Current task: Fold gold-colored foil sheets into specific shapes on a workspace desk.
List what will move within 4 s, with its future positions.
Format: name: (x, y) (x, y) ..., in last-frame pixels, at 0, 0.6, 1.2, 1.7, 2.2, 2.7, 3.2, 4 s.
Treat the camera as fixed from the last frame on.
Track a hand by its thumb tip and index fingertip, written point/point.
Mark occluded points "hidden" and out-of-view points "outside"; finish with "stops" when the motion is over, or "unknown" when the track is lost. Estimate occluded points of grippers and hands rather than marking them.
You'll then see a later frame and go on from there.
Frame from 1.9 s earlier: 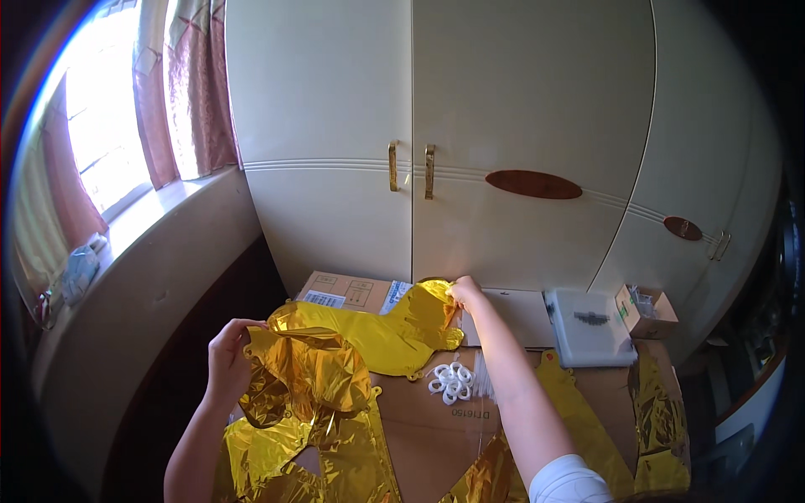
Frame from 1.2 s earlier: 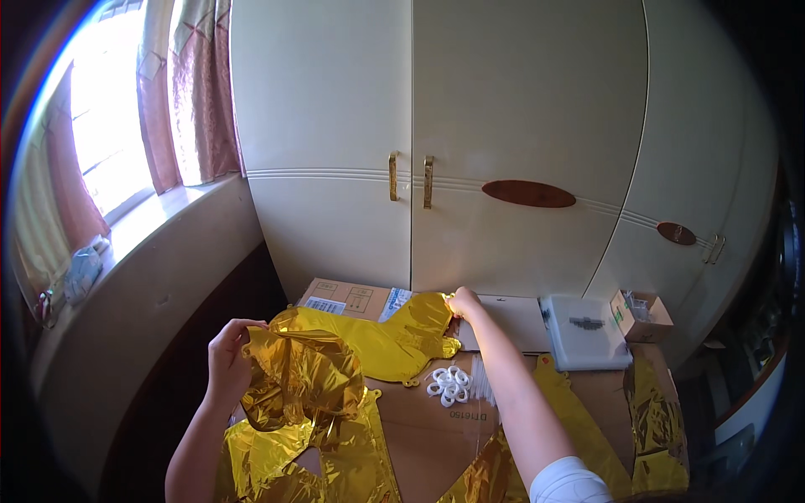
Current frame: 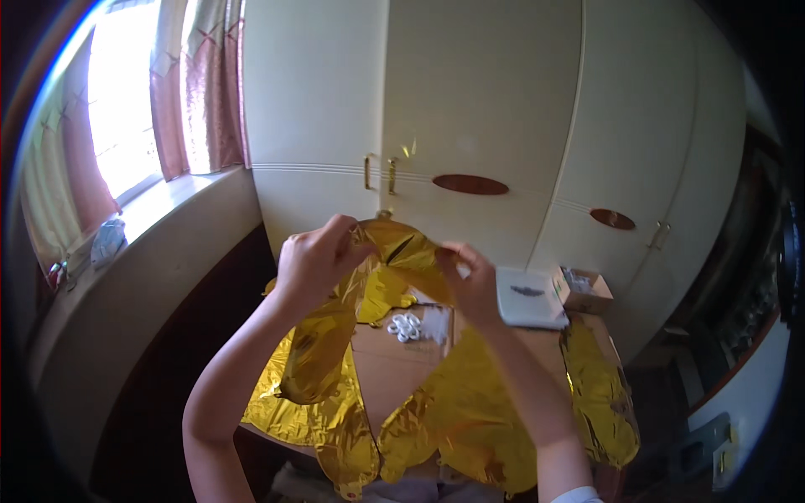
crinkled gold foil sheet: (365, 274) (523, 312) (503, 403) (502, 406) (499, 407) (500, 407) (500, 402) (498, 401)
left hand: (367, 245)/(350, 229) (476, 324)/(471, 326) (455, 363)/(469, 358) (452, 364)/(464, 358) (459, 370)/(465, 354) (467, 390)/(475, 366) (456, 351)/(458, 334) (444, 358)/(446, 340)
right hand: (438, 251)/(437, 247) (599, 249)/(597, 240) (492, 484)/(489, 473) (493, 482)/(489, 471) (489, 482)/(486, 473) (489, 483)/(485, 473) (504, 476)/(498, 465) (510, 469)/(506, 459)

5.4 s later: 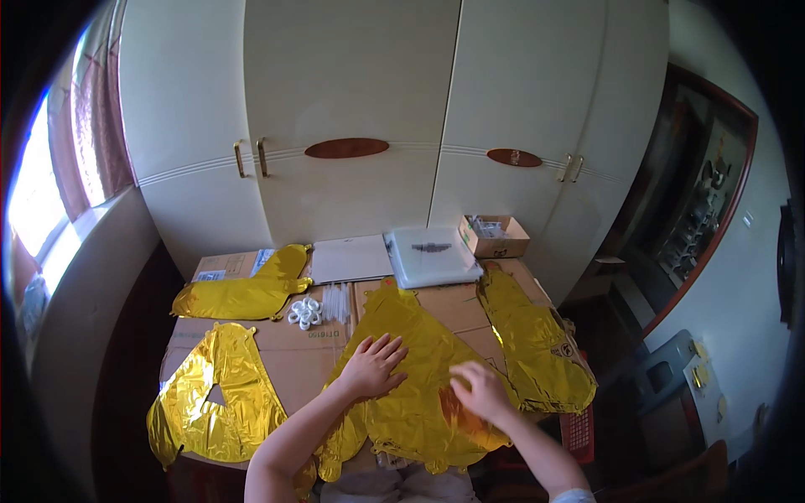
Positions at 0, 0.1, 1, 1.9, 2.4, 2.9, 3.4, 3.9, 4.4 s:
crinkled gold foil sheet: (415, 384) (415, 386) (418, 387) (417, 390) (417, 391) (418, 390) (422, 395) stops
left hand: (404, 375)/(404, 346) (404, 374)/(405, 346) (407, 375)/(409, 347) (407, 376)/(407, 348) (402, 370)/(409, 350) (422, 370)/(420, 364) (423, 380)/(422, 355) (427, 380)/(425, 355) (428, 389)/(424, 355)
right hand: (453, 382)/(454, 370) (450, 353)/(456, 337) (445, 366)/(431, 365) (432, 381)/(427, 341) (432, 385)/(424, 333) unknown

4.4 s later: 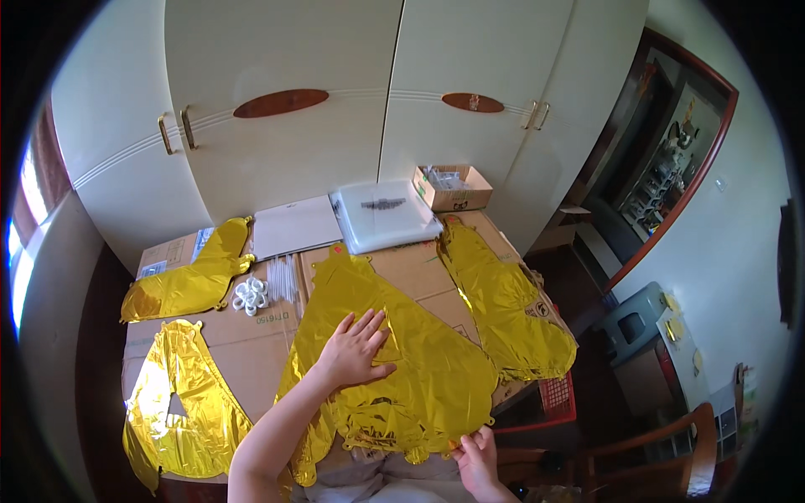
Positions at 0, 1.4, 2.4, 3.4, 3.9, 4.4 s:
crinkled gold foil sheet: (392, 371) (374, 367) stops
right hand: (464, 437)/(469, 424) (389, 445)/(387, 407) (386, 447)/(389, 406) (423, 430)/(416, 403) (418, 432)/(412, 406) (411, 441)/(404, 413)

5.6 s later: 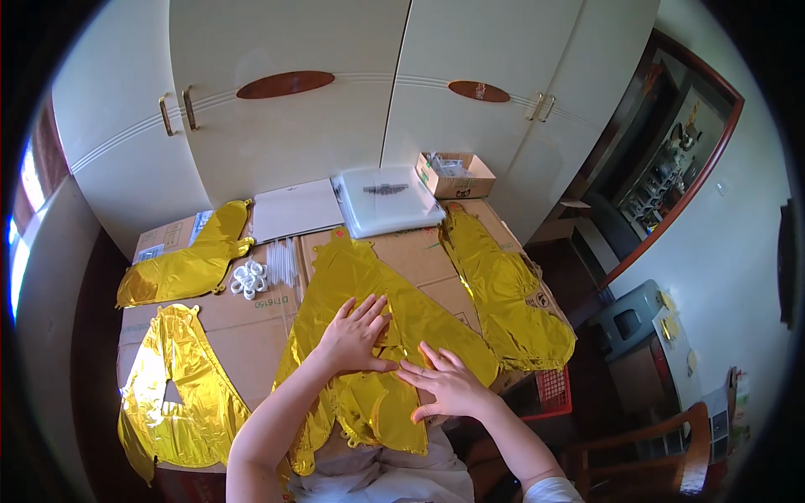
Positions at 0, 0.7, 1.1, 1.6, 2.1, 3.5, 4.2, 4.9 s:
left hand: (395, 366)/(385, 313) (394, 380)/(383, 313) stops
right hand: (413, 419)/(402, 372) (413, 419)/(405, 360) (411, 418)/(405, 362) (420, 419)/(411, 402) (431, 426)/(418, 420) (413, 400)/(411, 382) (414, 401)/(405, 362) (419, 404)/(416, 389)

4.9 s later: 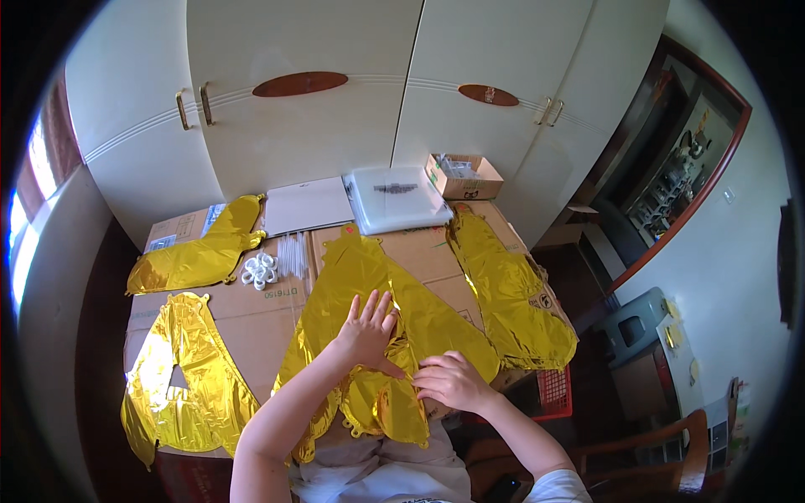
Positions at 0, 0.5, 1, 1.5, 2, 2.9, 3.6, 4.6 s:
right hand: (420, 398)/(418, 383) (419, 391)/(418, 380) (414, 401)/(416, 372) (422, 417)/(419, 399) (430, 420)/(422, 415) (434, 430)/(429, 431) (402, 371)/(399, 343) unknown

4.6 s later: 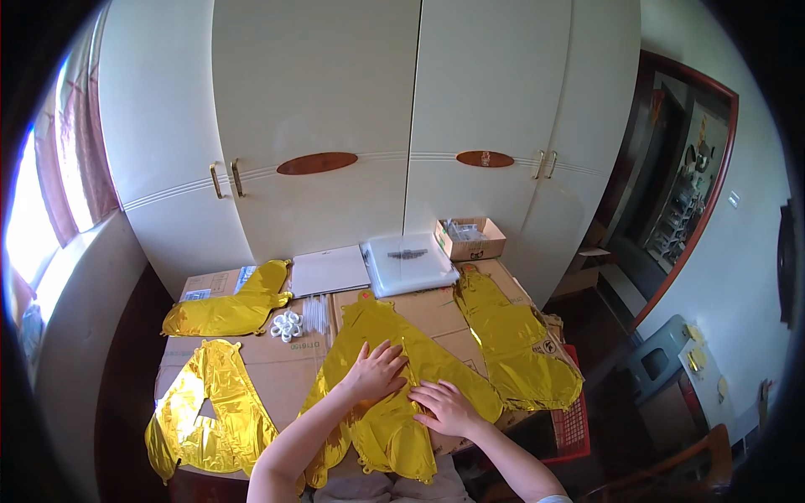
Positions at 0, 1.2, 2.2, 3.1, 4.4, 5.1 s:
gold V-shaped foil sheet: (447, 368) (435, 375) (410, 384) (413, 397) (407, 395) (406, 395)
left hand: (404, 380)/(403, 356) (405, 383)/(400, 364) (394, 385)/(383, 376) (410, 373)/(403, 354) (406, 348)/(399, 345) (401, 349)/(396, 346)

